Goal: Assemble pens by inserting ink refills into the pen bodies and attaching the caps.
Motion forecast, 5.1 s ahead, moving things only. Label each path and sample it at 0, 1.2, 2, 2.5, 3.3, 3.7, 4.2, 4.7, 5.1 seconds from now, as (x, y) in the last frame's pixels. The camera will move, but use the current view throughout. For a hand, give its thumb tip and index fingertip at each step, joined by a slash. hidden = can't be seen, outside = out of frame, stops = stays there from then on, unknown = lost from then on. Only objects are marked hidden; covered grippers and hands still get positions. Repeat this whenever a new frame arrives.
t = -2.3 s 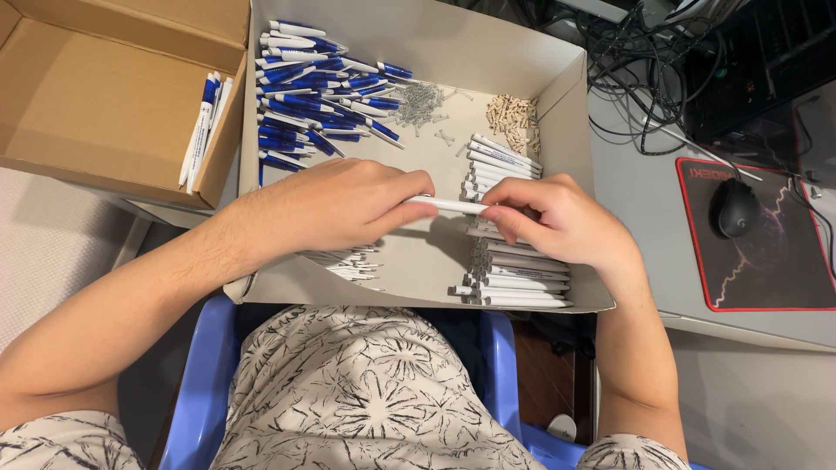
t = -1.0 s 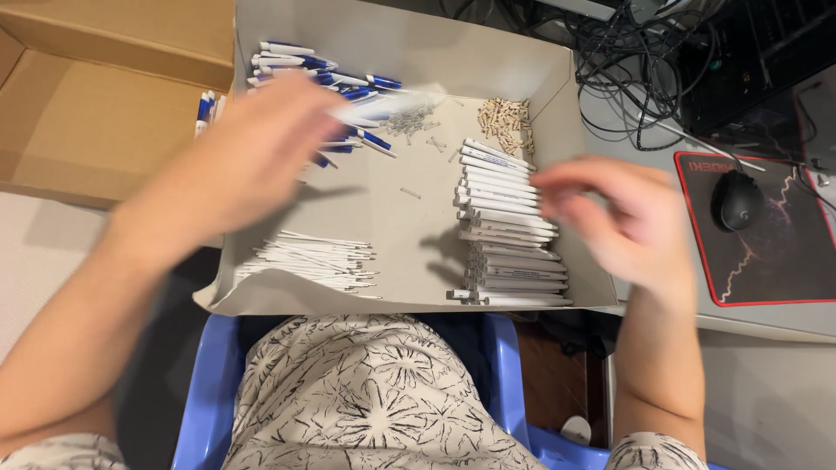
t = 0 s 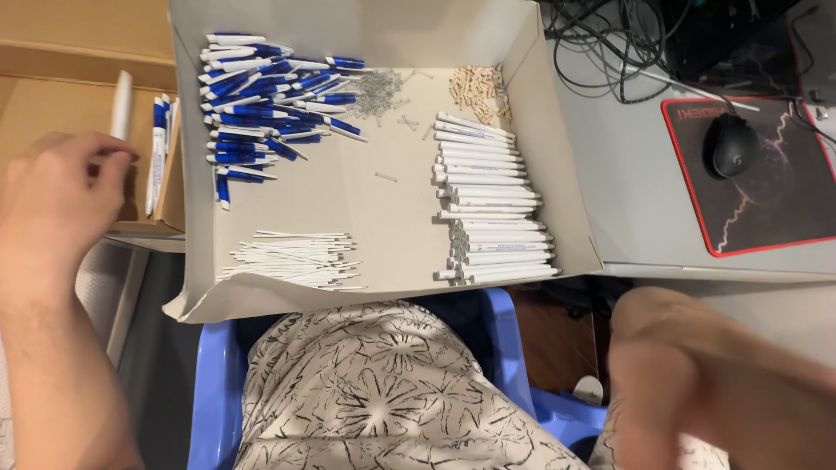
white pen with blue cap: (120, 124) (121, 155) stops
thin white ink refill: hidden hidden hidden hidden hidden (326, 187) (340, 147) (359, 154) (371, 167)
left hand: (115, 159)/(128, 158) (165, 134)/(153, 118) (297, 236)/(296, 232) (295, 225)/(291, 237) (306, 232)/(304, 234) (326, 192)/(316, 199) (350, 160)/(339, 155) (362, 174)/(364, 160) (371, 179)/(370, 170)
right hand: (740, 388)/(760, 400) (613, 353)/(608, 358) (469, 148)/(465, 151) (470, 160)/(471, 154) (472, 167)/(471, 156) (473, 164)/(468, 151) (463, 154)/(466, 154) (455, 152)/(453, 151) (453, 152)/(451, 148)

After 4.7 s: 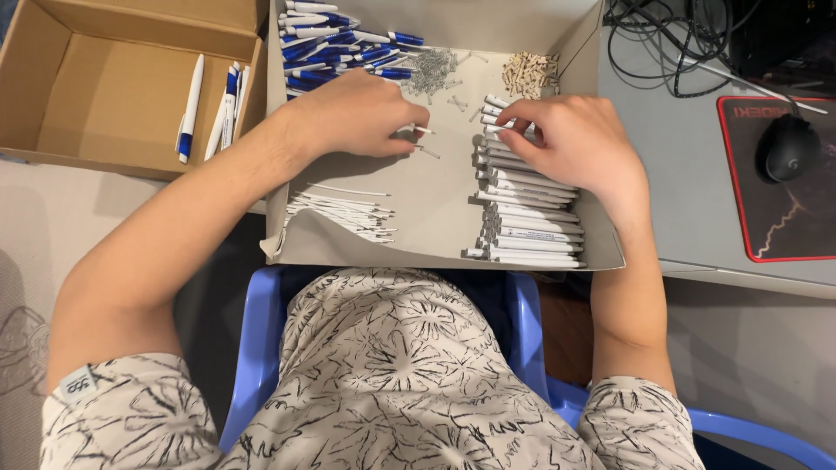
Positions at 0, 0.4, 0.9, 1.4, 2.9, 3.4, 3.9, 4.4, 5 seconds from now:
thin white ink refill: (408, 125) (417, 140) (410, 89) (433, 108) (440, 124) (437, 127) (438, 126) (429, 113) (425, 108)
small metal spring: (431, 153) (431, 153) (449, 131) (467, 108) (463, 109) (460, 113) (459, 114) (452, 102) (452, 107)
white pen barrel: hidden hidden hidden hidden (516, 108) (516, 108) (514, 100) (512, 91) (501, 105)
left hand: (408, 146)/(412, 132) (416, 152)/(416, 143) (429, 109)/(430, 100) (460, 128)/(455, 128) (454, 130)/(437, 148) (450, 131)/(424, 155) (448, 131)/(423, 154) (435, 114)/(413, 133) (439, 116)/(434, 118)
right hand: (508, 129)/(505, 128) (506, 129)/(502, 125) (510, 114)/(500, 109) (469, 119)/(474, 117) (498, 64)/(495, 77) (507, 95)/(507, 99) (512, 87)/(515, 96) (508, 95)/(502, 92) (495, 114)/(489, 106)

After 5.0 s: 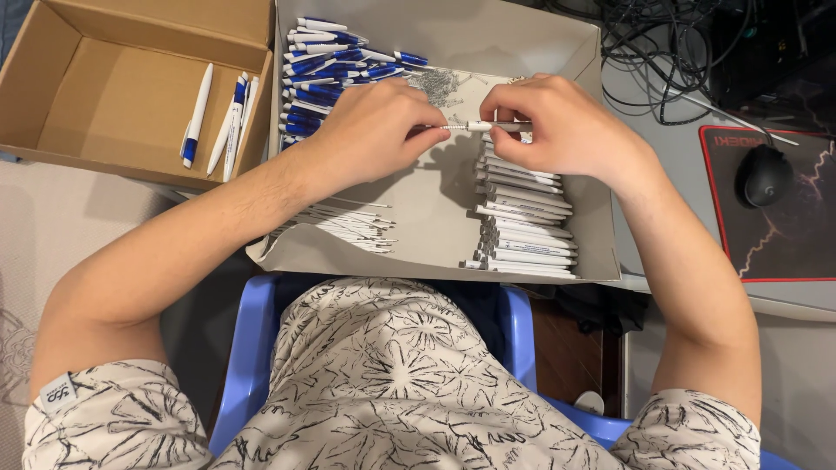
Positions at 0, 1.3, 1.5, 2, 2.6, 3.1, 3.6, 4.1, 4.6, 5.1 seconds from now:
white pen barrel: (503, 127) (465, 149) (461, 152) (450, 175) stops
small beige plastic pen part: hidden hidden hidden hidden hidden hidden hidden (477, 149) (460, 162) (459, 161)
left hand: (444, 135)/(439, 137) (459, 148)/(469, 132) (460, 153)/(462, 144) (459, 167)/(457, 167) (454, 172)/(459, 170) (455, 172)/(462, 166) (455, 173)/(455, 174) (454, 175)/(449, 150) stops
right hand: (497, 135)/(492, 128) (463, 158)/(462, 150) (460, 164)/(459, 154) (484, 146)/(483, 136) (544, 125)/(545, 133) (545, 124)/(545, 133) (544, 117)/(538, 118) (478, 154)/(481, 148) (462, 161)/(458, 159) (461, 162)/(457, 159)

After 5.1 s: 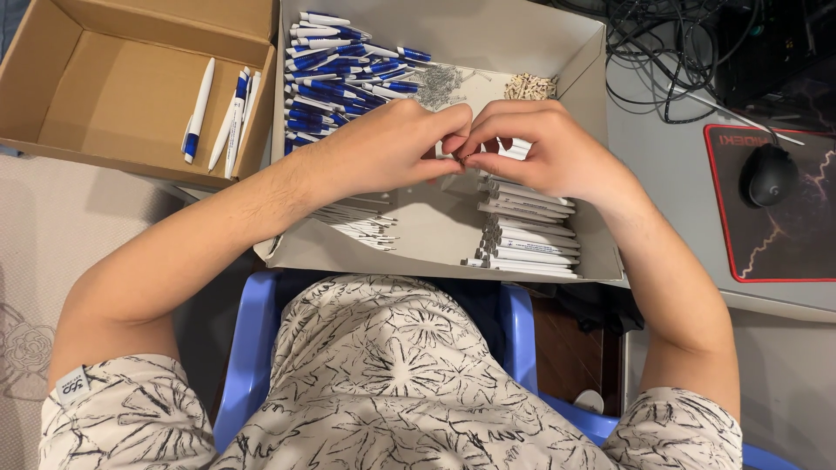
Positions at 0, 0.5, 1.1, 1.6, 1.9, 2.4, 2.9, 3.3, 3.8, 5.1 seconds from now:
white pen barrel: (452, 174) (451, 176) (457, 169) (456, 164) (456, 165) (452, 170) (452, 170) (451, 172) (450, 176) (490, 168)
small beige plastic pen part: (461, 159) (464, 153) (467, 146) (469, 140) (468, 141) (462, 151) (462, 152) (462, 154) (458, 165) hidden
blue and white pen cap: hidden hidden hidden hidden hidden (366, 130) (385, 131) (418, 126) (450, 150) (440, 160)
left hand: (455, 172)/(447, 150) (453, 176)/(453, 148) (339, 129)/(346, 137) (328, 122)/(344, 128) (334, 121)/(350, 130) (337, 122)/(357, 124) (386, 134)/(389, 127) (429, 140)/(426, 117) (447, 153)/(452, 140) (447, 174)/(455, 156)
right hand: (464, 160)/(460, 157) (464, 165)/(461, 163) (471, 156)/(464, 147) (470, 151)/(460, 135) (469, 156)/(466, 141) (467, 163)/(465, 154) (465, 162)/(461, 153) (464, 167)/(456, 156) (463, 172)/(468, 174) (466, 172)/(465, 140)

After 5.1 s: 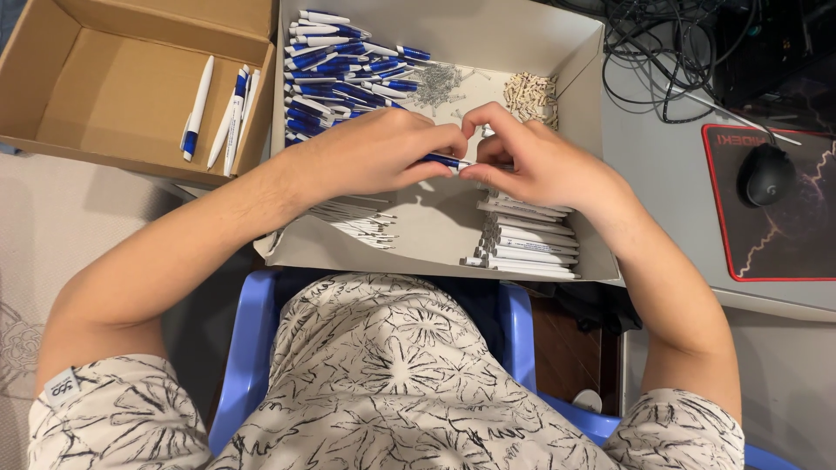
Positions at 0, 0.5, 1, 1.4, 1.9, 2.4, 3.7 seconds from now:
white pen barrel: (491, 168) (495, 168) (502, 161) (499, 164) (489, 158) (467, 182) (476, 175)
blue and white pen cap: (441, 161) (445, 158) (443, 154) (441, 155) (420, 158) (400, 161) (415, 172)
left hand: (448, 175)/(457, 157) (452, 166)/(462, 157) (455, 163)/(463, 150) (452, 164)/(462, 149) (458, 160)/(468, 137) (417, 181)/(421, 168) (412, 183)/(427, 173)
right hand: (467, 173)/(466, 141) (468, 169)/(471, 141) (476, 164)/(473, 136) (478, 167)/(480, 149) (475, 160)/(482, 141) (509, 190)/(494, 188) (518, 176)/(500, 186)

